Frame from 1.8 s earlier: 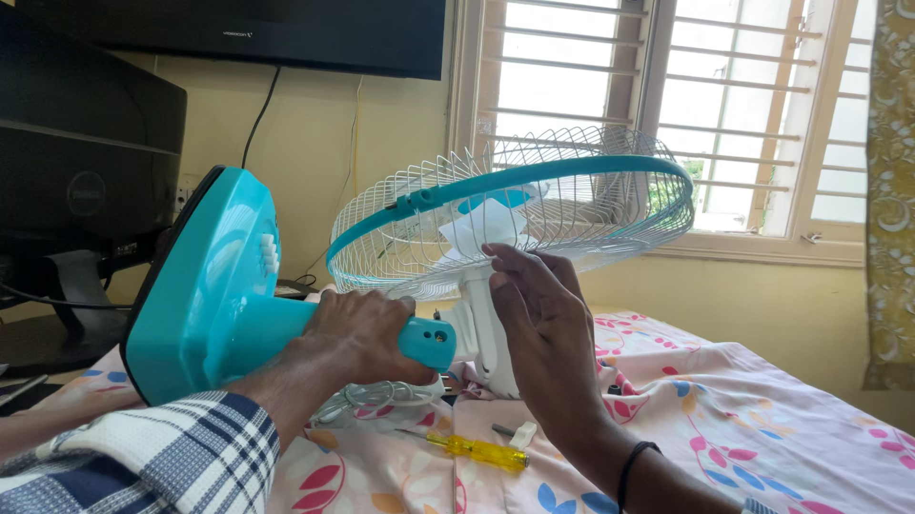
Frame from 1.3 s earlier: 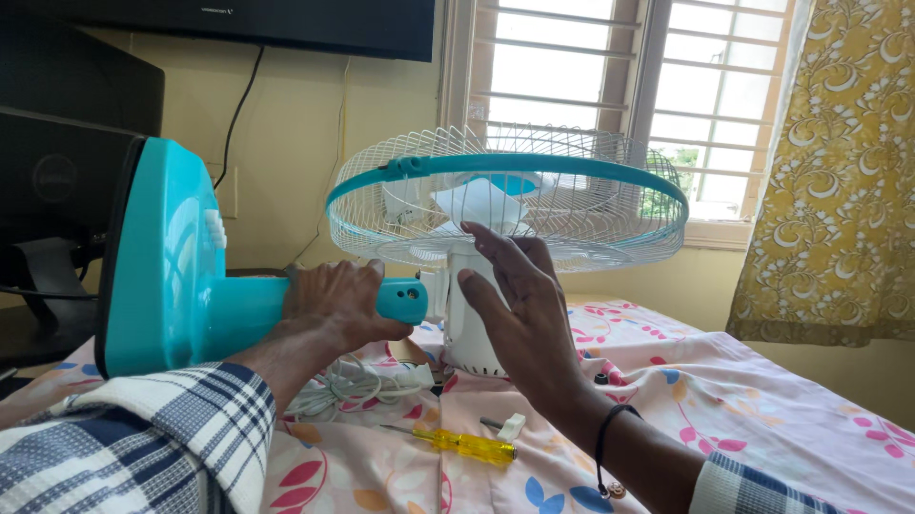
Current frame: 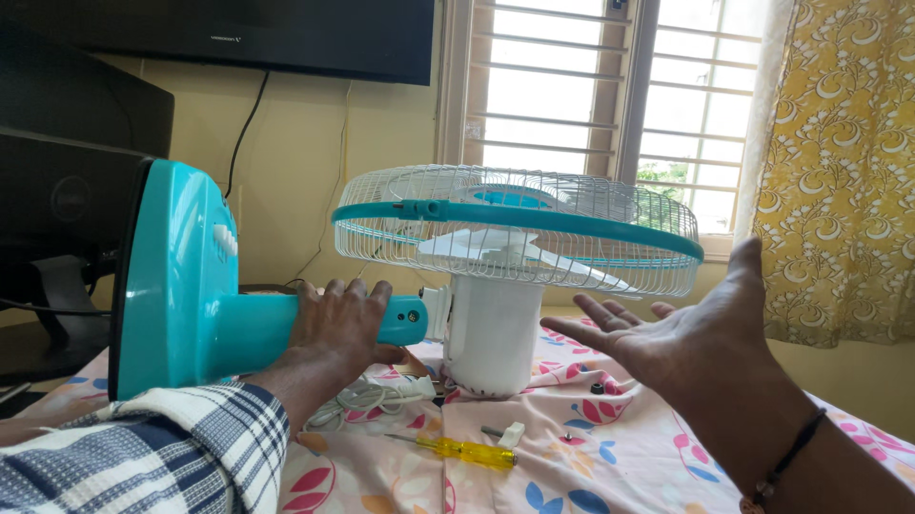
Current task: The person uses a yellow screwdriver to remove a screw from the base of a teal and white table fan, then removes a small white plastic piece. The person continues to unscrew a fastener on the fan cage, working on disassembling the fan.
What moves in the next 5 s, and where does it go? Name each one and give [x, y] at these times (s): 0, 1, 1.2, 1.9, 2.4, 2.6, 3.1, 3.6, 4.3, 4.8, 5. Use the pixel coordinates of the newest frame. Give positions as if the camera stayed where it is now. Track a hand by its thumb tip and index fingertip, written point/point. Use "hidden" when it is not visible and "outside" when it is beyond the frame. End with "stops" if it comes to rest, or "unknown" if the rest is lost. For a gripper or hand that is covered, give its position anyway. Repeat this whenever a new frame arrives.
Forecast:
teal and white table fan: [443, 278] [425, 261] [415, 260] [402, 275] [408, 269] stops
yellow screwdriver: [459, 450] [459, 450] [459, 450] [459, 450] [459, 450] [459, 450] [458, 437] [438, 355] [425, 314] [435, 323] [428, 324]
left hand: [403, 364]/[378, 295] [389, 336]/[357, 286] [369, 325]/[354, 274] [373, 351]/[356, 315] [349, 217]/[349, 269] [366, 216]/[363, 256] [364, 218]/[368, 257] [361, 223]/[303, 276] [357, 218]/[322, 270] [358, 217]/[347, 254] [358, 217]/[349, 251]
right hand: [760, 244]/[647, 314] [588, 240]/[552, 268] [557, 255]/[513, 267] [559, 279]/[513, 284] [561, 287]/[527, 300] [560, 295]/[537, 302] [463, 465]/[464, 427] [462, 371]/[449, 368] [452, 320]/[429, 322] [453, 314]/[423, 314] [448, 311]/[421, 318]

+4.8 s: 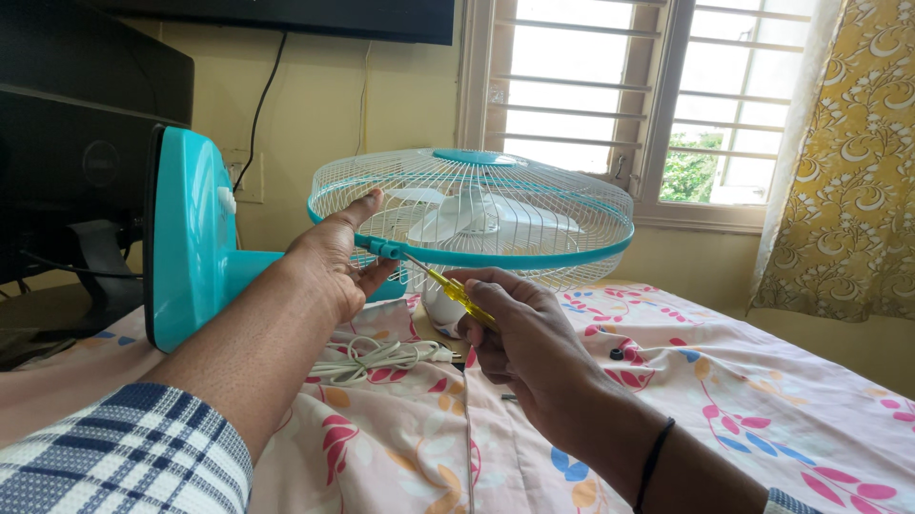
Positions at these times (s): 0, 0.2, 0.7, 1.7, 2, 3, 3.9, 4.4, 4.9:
yellow screwdriver: [455, 291] [448, 293] [448, 295] [435, 282] [440, 280] [446, 270] [454, 272] [447, 275] [458, 270]
left hand: [380, 188]/[368, 225] [379, 188]/[370, 222] [378, 190]/[372, 222] [369, 200]/[379, 227] [356, 218]/[365, 232] [375, 233]/[379, 220] stops
right hand: [473, 284]/[444, 284] [468, 282]/[442, 288] [468, 285]/[439, 288] [450, 273]/[440, 299] [456, 272]/[435, 291] [462, 262]/[438, 289] [462, 283]/[456, 267] [454, 277]/[454, 295] [460, 277]/[458, 255]

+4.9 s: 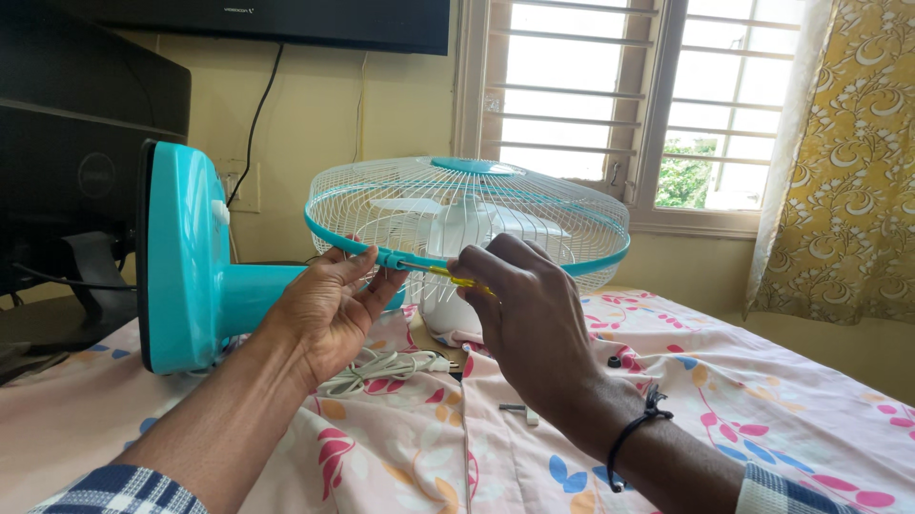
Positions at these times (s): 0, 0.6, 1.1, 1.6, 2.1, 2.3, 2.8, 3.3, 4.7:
right hand: [458, 286]/[456, 264] [468, 301]/[458, 305] [462, 286]/[454, 261] [463, 290]/[461, 298] [465, 290]/[462, 271] [466, 284]/[461, 271] [469, 287]/[477, 290] [470, 282]/[470, 264] [459, 281]/[457, 263]

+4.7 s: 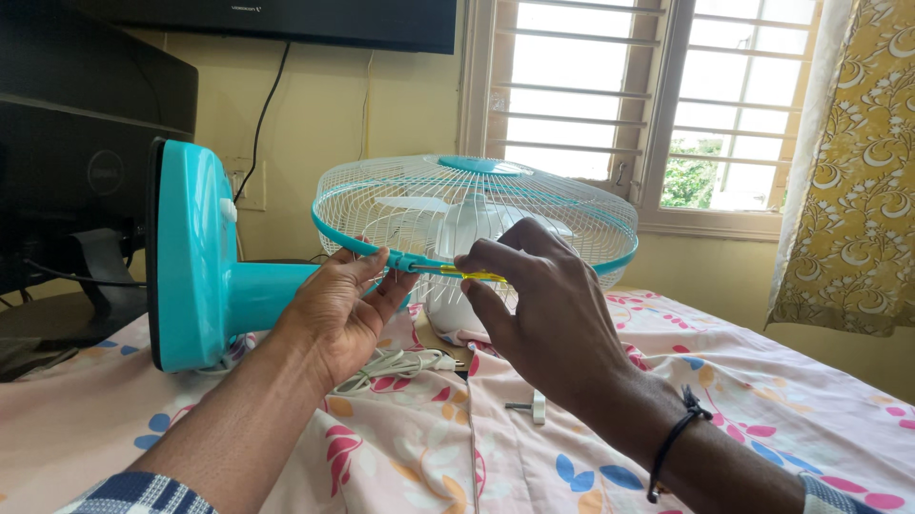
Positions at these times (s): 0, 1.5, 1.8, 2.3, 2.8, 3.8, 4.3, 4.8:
yellow screwdriver: [466, 273] [473, 275] [469, 284] [467, 295] [478, 286] [480, 278] [472, 300] [489, 287]
right hand: [467, 282]/[464, 263] [485, 276]/[479, 264] [481, 295]/[476, 277] [473, 295]/[478, 295] [474, 302]/[474, 273] [487, 290]/[475, 264] [485, 309]/[491, 321] [516, 301]/[494, 296]

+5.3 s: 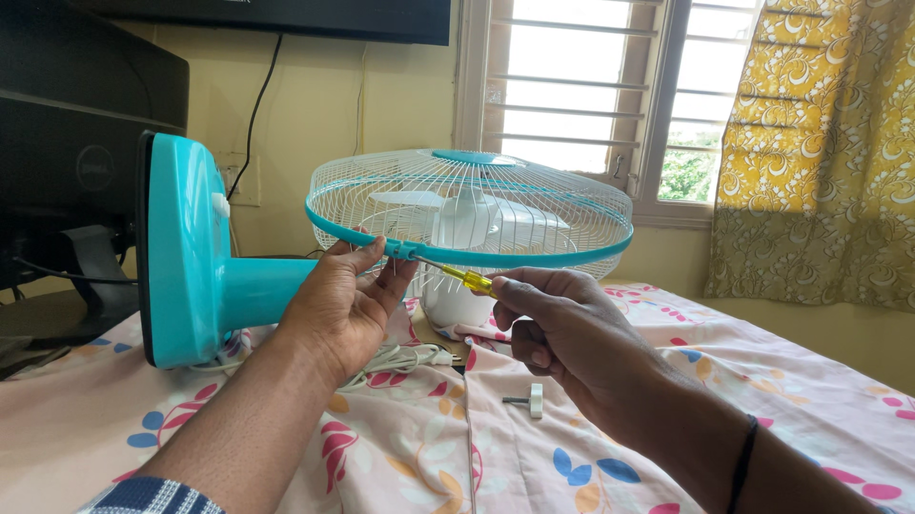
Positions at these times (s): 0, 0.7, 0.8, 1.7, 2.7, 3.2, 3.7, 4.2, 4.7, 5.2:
yellow screwdriver: [475, 281] [477, 265] [479, 261] [472, 290] [473, 294] [473, 294] [470, 291] [469, 299] [469, 303] [474, 280]
right hand: [497, 279]/[492, 304] [489, 270]/[475, 269] [496, 274]/[482, 262] [473, 307]/[484, 290] [508, 293]/[500, 309] [507, 294]/[502, 312] [496, 294]/[487, 303] [496, 304]/[472, 307] [496, 305]/[483, 321] [497, 279]/[501, 288]

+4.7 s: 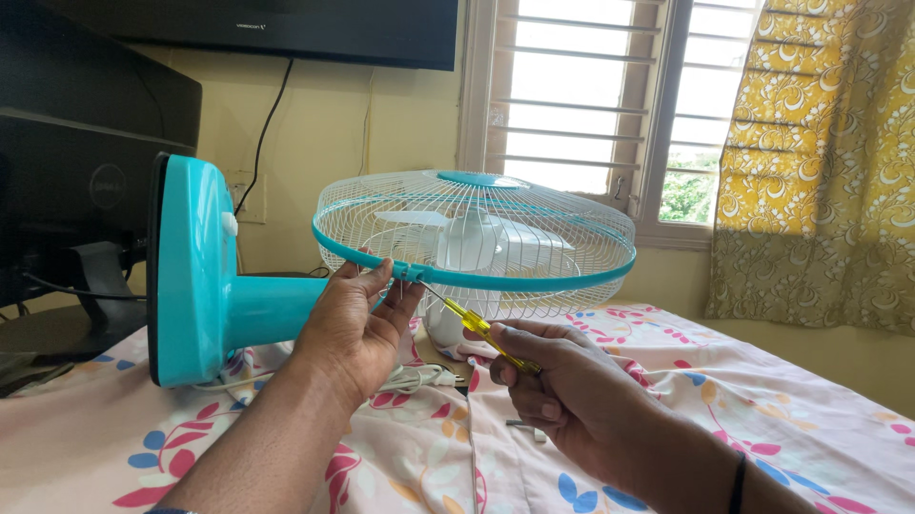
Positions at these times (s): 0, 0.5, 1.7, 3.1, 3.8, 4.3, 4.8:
yellow screwdriver: [475, 323] [480, 300] [478, 295] [478, 304] [478, 304] [478, 293] [483, 296]
right hand: [502, 325]/[489, 341] [503, 299]/[507, 308] [492, 307]/[494, 294] [501, 302]/[496, 334] [500, 299]/[495, 321] [492, 314]/[477, 285] [498, 316]/[476, 286]

